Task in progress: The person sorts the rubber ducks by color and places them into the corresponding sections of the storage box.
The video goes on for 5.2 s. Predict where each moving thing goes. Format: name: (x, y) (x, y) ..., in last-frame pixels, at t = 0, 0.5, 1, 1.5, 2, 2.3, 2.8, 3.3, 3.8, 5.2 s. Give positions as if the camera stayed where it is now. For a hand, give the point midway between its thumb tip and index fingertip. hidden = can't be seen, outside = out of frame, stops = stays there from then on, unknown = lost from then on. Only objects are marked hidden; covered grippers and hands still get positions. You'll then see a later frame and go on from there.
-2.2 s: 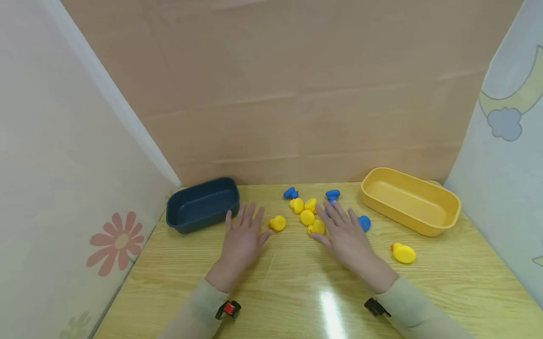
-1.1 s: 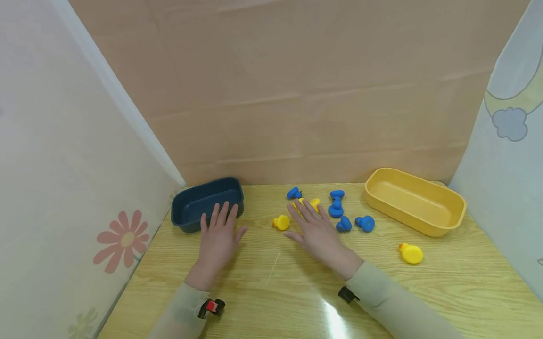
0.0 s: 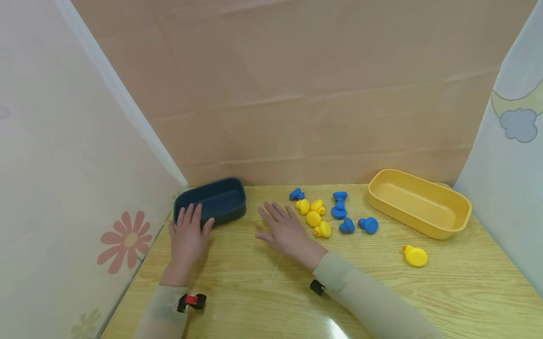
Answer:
dark blue plastic tub: (210, 203) (210, 203) (210, 203) (211, 205) (219, 204) (226, 203) (239, 199) (249, 196) (251, 195) hidden
left hand: (207, 214) (192, 216) (182, 218) (181, 218) (189, 216) (196, 214) (211, 205) (219, 202) (222, 201) unknown
right hand: (260, 223) (252, 221) (247, 220) (245, 219) (252, 217) (258, 218) (271, 216) (278, 218) (286, 218) (286, 231)

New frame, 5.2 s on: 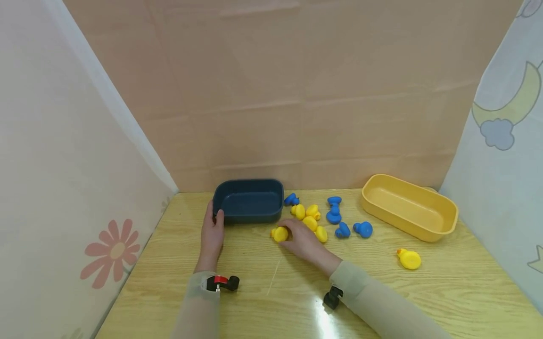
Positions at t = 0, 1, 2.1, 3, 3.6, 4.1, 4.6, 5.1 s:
yellow rubber duck: (280, 234) (277, 225) (269, 205) (247, 212) stops
right hand: (283, 237) (282, 228) (275, 205) (297, 206) (334, 214) (359, 226) (388, 234) (404, 242)

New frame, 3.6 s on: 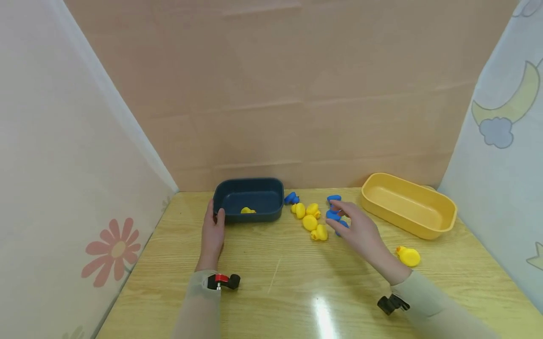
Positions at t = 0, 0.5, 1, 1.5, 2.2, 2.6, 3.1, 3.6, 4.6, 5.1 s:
yellow rubber duck: (408, 256) (408, 256) (408, 256) (408, 256) (408, 256) (408, 255) (408, 252) (392, 236) (340, 212) (314, 205)
right hand: (334, 212) (359, 224) (387, 232) (403, 240) (410, 252) (411, 253) (409, 253) (394, 237) (342, 212) (315, 206)

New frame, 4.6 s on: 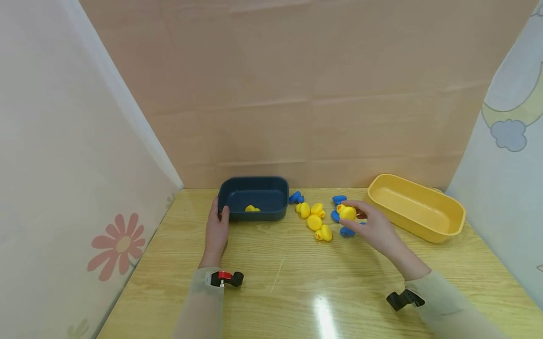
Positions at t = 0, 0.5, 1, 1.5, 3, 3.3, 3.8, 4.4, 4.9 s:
yellow rubber duck: (346, 213) (319, 205) (298, 203) (284, 201) (273, 206) stops
right hand: (347, 213) (320, 206) (299, 203) (284, 202) (291, 198) (302, 202) (319, 216) (328, 227) (327, 233)

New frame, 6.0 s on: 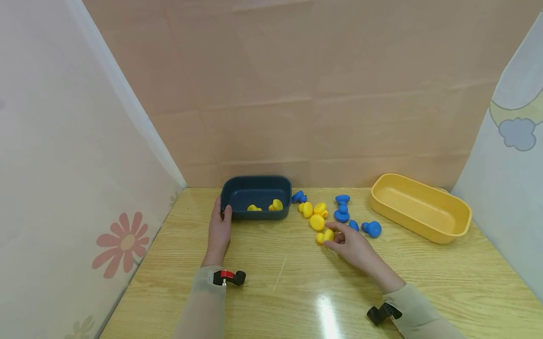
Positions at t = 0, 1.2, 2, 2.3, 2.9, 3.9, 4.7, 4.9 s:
yellow rubber duck: (325, 236) (307, 203) (287, 197) (282, 197) (281, 204) stops
right hand: (329, 236) (314, 204) (292, 198) (286, 198) (284, 197) (313, 203) (322, 215) (321, 218)

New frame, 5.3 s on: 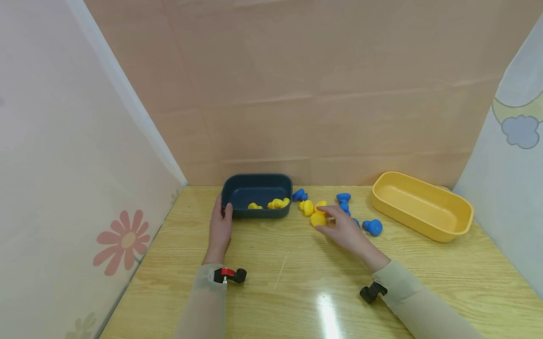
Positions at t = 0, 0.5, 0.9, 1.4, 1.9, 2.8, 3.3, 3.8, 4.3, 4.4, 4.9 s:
yellow rubber duck: (318, 219) (318, 219) (317, 221) (313, 223) (311, 223) (310, 227) (305, 213) (296, 200) (288, 193) (287, 192) (283, 193)
right hand: (322, 219) (321, 220) (320, 222) (316, 226) (314, 227) (314, 229) (310, 216) (301, 202) (292, 194) (291, 193) (287, 191)

